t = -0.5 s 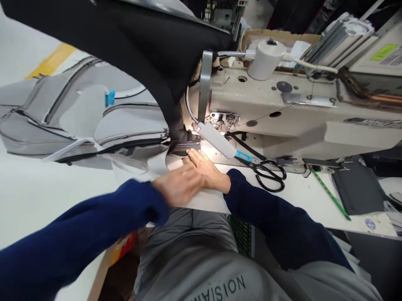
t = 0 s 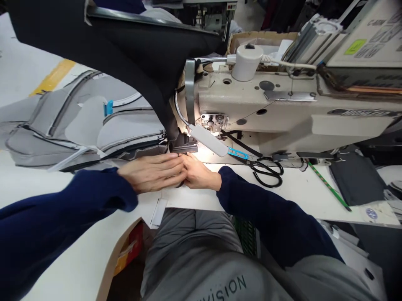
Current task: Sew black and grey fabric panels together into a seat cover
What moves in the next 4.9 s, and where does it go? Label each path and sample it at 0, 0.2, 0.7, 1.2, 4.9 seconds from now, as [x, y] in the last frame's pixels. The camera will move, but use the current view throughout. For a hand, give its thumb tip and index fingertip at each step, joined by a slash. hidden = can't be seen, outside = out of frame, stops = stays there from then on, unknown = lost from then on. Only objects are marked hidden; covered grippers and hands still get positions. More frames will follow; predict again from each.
black and grey fabric seat cover: [119, 105] [120, 106] [118, 109] [118, 112] [103, 152]
right hand: [179, 178]/[177, 170] [178, 181]/[179, 171] [177, 182]/[181, 171] [178, 181]/[178, 169] [195, 168]/[193, 164]

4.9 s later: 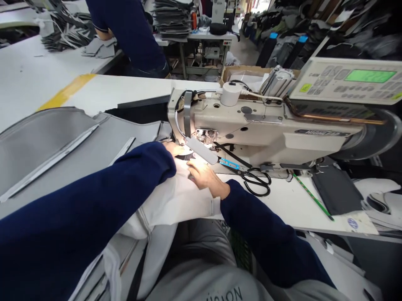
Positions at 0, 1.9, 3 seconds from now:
black and grey fabric seat cover: [107, 159] [117, 158] [117, 159]
left hand: [180, 155]/[188, 153] [181, 147]/[181, 150] [182, 147]/[181, 149]
right hand: [190, 176]/[187, 173] [195, 170]/[189, 165] [194, 169]/[189, 162]

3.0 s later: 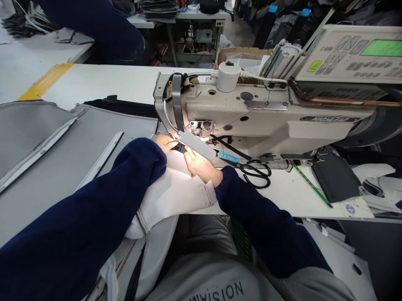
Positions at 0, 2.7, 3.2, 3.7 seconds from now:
black and grey fabric seat cover: [104, 159] [85, 164] [82, 151] [74, 149]
left hand: [176, 142]/[176, 143] [185, 152]/[185, 153] [185, 154]/[185, 151] [176, 148]/[181, 147]

